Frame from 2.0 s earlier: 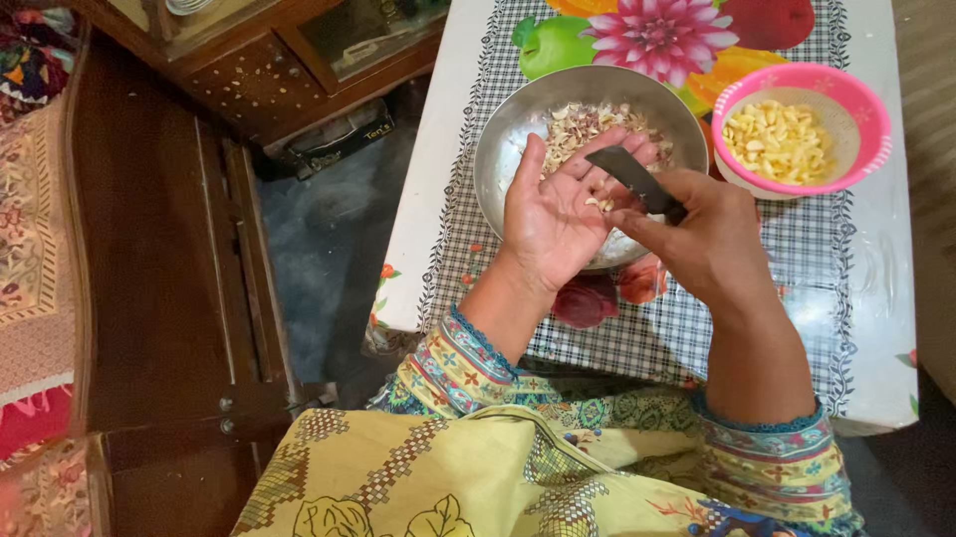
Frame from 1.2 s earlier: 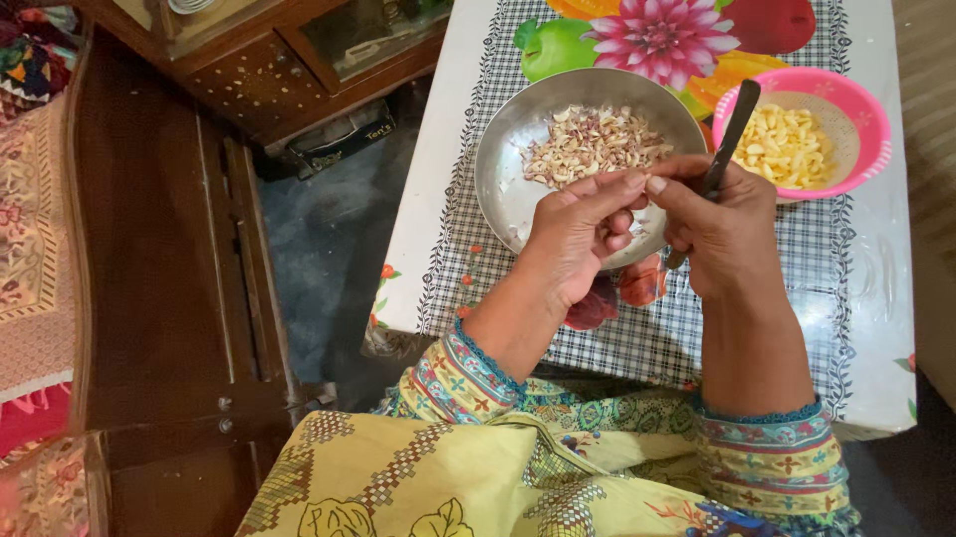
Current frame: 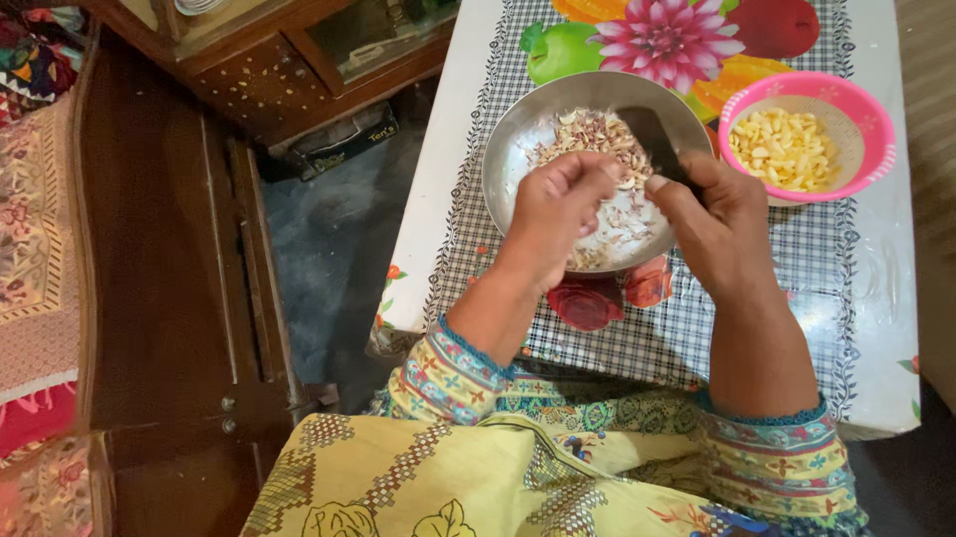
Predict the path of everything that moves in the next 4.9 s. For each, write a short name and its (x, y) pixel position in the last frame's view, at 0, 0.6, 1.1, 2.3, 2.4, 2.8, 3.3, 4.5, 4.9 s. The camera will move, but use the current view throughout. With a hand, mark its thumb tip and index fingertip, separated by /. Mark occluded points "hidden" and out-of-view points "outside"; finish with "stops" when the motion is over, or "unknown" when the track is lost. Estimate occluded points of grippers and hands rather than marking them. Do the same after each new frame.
black-bladed kitchen knife: (666, 161) (656, 143) (649, 117) (651, 138) (662, 146) (668, 149) (686, 140) (627, 150) (660, 159)
small garlic clove: (618, 173) (543, 151) (592, 133) (561, 155) (570, 155) (614, 153) (611, 153) (613, 158) (588, 148)
left hand: (612, 170)/(616, 171) (538, 153)/(543, 155) (576, 137)/(588, 138) (522, 123)/(572, 106) (539, 124)/(568, 111) (587, 149)/(603, 137) (591, 156)/(599, 143) (599, 156)/(606, 144) (574, 151)/(584, 140)
right hand: (657, 184)/(655, 187) (627, 163)/(668, 166) (611, 144)/(619, 129) (609, 152)/(612, 141) (625, 146)/(625, 133) (634, 151)/(643, 140) (648, 153)/(650, 138) (627, 163)/(616, 189) (634, 185)/(641, 175)

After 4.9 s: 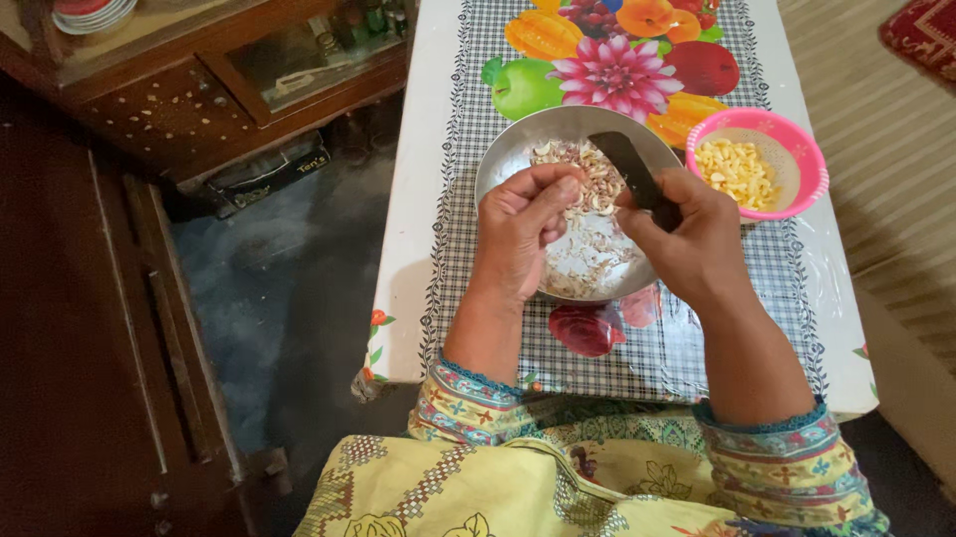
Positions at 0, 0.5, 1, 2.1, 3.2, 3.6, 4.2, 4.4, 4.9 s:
black-bladed kitchen knife: (647, 189) (655, 184) (641, 199) (612, 191) (659, 185) (648, 192) (623, 196) (623, 194) (633, 193)
small garlic clove: (580, 180) (580, 179) (595, 192) (562, 200) (600, 191) (598, 187) (604, 207) (604, 206) (616, 209)
left hand: (567, 184)/(574, 172) (575, 179)/(576, 169) (584, 184)/(594, 175) (470, 154)/(565, 121) (580, 186)/(592, 178) (582, 188)/(595, 182) (596, 202)/(604, 198) (602, 201)/(607, 193) (599, 214)/(607, 194)
right hand: (624, 215)/(629, 204) (615, 208)/(622, 185) (612, 197)/(618, 177) (576, 220)/(584, 203) (608, 207)/(620, 184) (612, 225)/(638, 184) (606, 217)/(635, 227) (612, 213)/(623, 223) (624, 215)/(626, 210)

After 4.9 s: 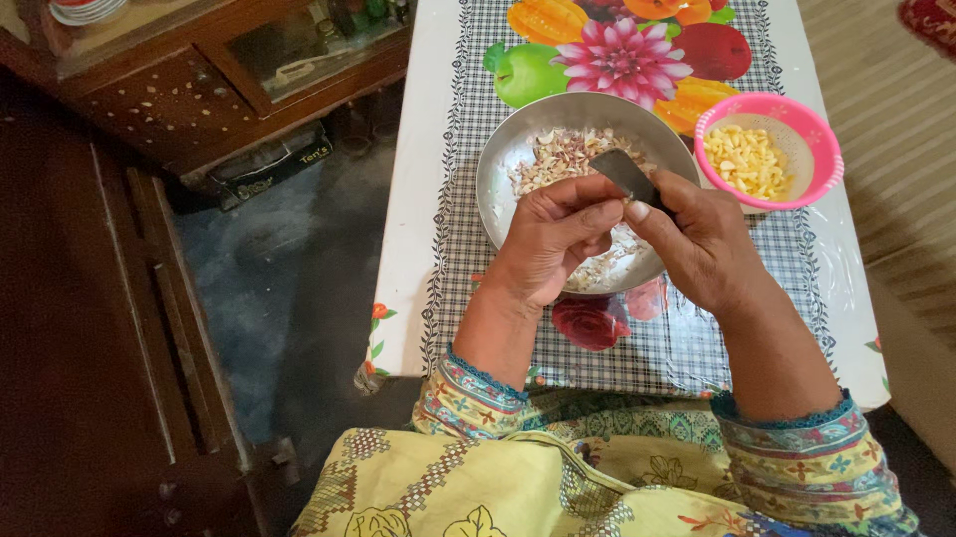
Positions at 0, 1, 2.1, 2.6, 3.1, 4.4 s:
black-bladed kitchen knife: (642, 188) (677, 179) (635, 201) (719, 187) (633, 189) (611, 188)
small garlic clove: (624, 204) (629, 197) hidden hidden (580, 211) (587, 191)
left hand: (607, 210)/(615, 189) (619, 205)/(622, 183) (497, 146)/(506, 194) (609, 168)/(612, 234) (491, 155)/(596, 141) (569, 184)/(580, 183)
right hand: (634, 211)/(635, 205) (636, 202)/(636, 191) (615, 234)/(630, 221) (679, 200)/(678, 198) (611, 213)/(623, 195) (604, 214)/(619, 194)

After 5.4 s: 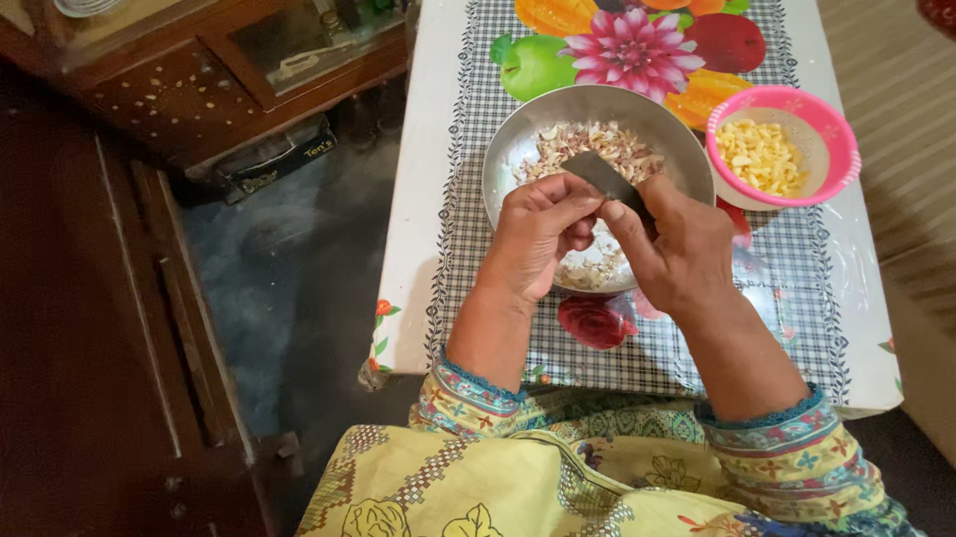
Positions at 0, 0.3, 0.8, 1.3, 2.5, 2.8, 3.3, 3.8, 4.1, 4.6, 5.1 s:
black-bladed kitchen knife: (621, 192) (628, 204) (657, 194) (667, 181) (647, 197) (641, 206) (650, 193) (679, 179) (667, 182) (671, 173) (667, 174)
small garlic clove: (600, 204) (604, 214) (591, 186) (618, 191) (606, 203) (604, 206) (608, 203) stops
left hand: (592, 196)/(594, 202) (596, 212)/(599, 214) (579, 187)/(589, 181) (598, 190)/(608, 192) (600, 204)/(603, 197) (600, 208)/(601, 202) (600, 206)/(602, 204) (597, 205)/(603, 205) (585, 188)/(579, 201) (611, 202)/(609, 199) (604, 189)/(599, 194)
right hand: (606, 210)/(645, 221) (616, 220)/(630, 220) (640, 222)/(649, 204) (616, 207)/(621, 186) (616, 213)/(619, 191) (612, 216)/(622, 212) (615, 213)/(617, 194) (634, 201)/(628, 186) (629, 202)/(621, 187) (628, 197)/(652, 174) (625, 204)/(646, 175)

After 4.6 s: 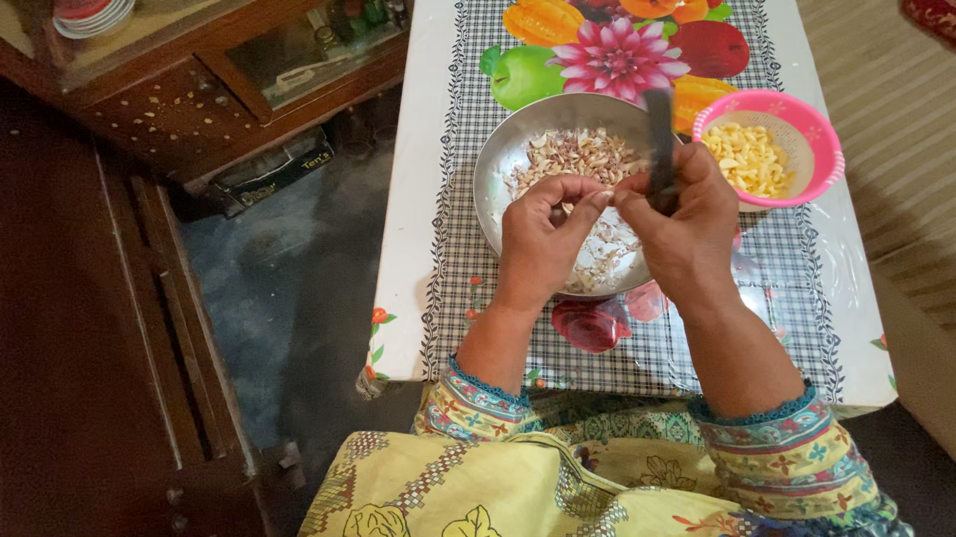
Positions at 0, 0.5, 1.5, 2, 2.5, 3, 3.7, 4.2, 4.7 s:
black-bladed kitchen knife: (662, 169) (657, 169) (667, 173) (658, 179) (669, 172) (658, 183) (683, 173) (666, 168) (658, 164)
left hand: (603, 198)/(601, 195) (596, 186)/(592, 191) (592, 189)/(604, 196) (604, 198)/(603, 189) (597, 194)/(603, 181) (589, 184)/(586, 202) (606, 194)/(606, 180) (602, 198)/(604, 174) (599, 198)/(602, 174)
right hand: (620, 193)/(642, 170) (617, 201)/(637, 171) (627, 199)/(625, 190) (618, 199)/(620, 189) (627, 190)/(622, 186) (631, 183)/(624, 191) (632, 192)/(628, 183) (626, 192)/(628, 188) (613, 192)/(614, 181)

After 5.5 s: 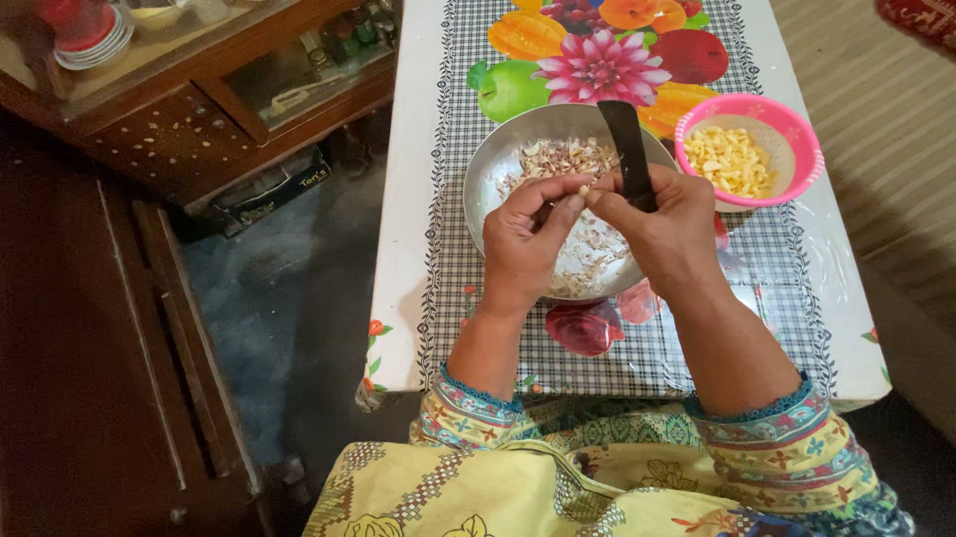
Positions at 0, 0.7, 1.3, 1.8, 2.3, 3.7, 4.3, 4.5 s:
black-bladed kitchen knife: (635, 172) (639, 172) (651, 168) (628, 182) (624, 178) (652, 180) (713, 174) (725, 172)
small garlic clove: (584, 192) (582, 195) (582, 197) (580, 199) (572, 189) (588, 200) (670, 180) hidden
left hand: (577, 200)/(581, 179) (568, 198)/(579, 180) (571, 198)/(583, 177) (575, 199)/(586, 183) (561, 192)/(569, 173) (578, 208)/(576, 203) (559, 210)/(574, 195) (538, 178)/(553, 173)
right hand: (592, 198)/(596, 186) (602, 205)/(605, 192) (623, 195)/(617, 188) (585, 207)/(596, 185) (599, 214)/(603, 203) (603, 203)/(600, 191) (673, 172)/(673, 164) (692, 162)/(688, 157)

